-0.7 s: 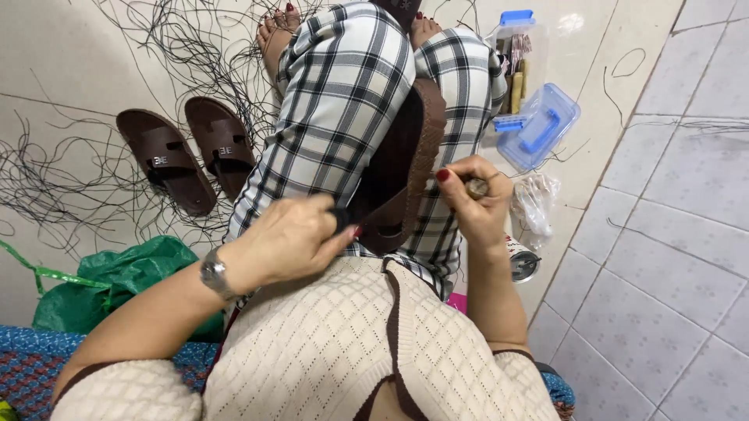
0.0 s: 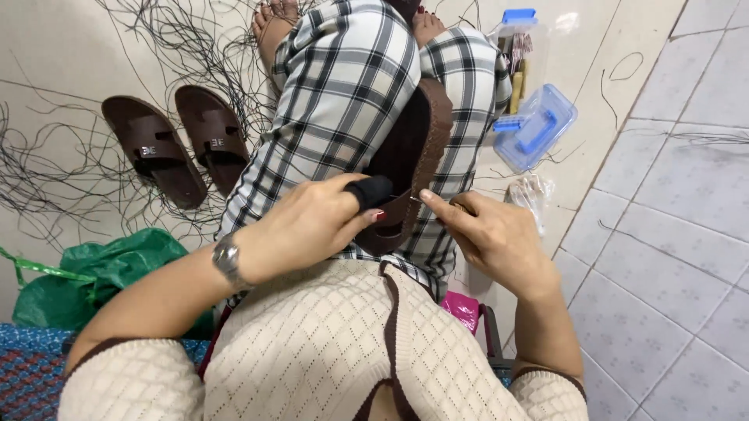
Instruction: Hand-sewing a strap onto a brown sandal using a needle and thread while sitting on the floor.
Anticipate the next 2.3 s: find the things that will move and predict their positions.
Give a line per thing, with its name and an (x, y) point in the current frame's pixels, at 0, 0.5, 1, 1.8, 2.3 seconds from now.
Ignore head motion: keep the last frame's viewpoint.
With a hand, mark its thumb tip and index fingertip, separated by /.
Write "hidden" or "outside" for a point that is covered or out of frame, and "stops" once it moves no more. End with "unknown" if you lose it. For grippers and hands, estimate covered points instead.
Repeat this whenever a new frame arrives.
wooden-handled sewing awl: (451, 207) (454, 218) (455, 213) (446, 219) (434, 210)
black sewing thread: (396, 196) (383, 206) (403, 186) (404, 205) (378, 204)
left hand: (375, 213)/(358, 210) (358, 223)/(336, 235) (399, 149)/(403, 173) (393, 216)/(376, 217) (359, 211)/(347, 200)
right hand: (448, 216)/(429, 198) (426, 215)/(426, 205) (426, 204)/(428, 195) (455, 227)/(424, 185) (438, 217)/(422, 198)

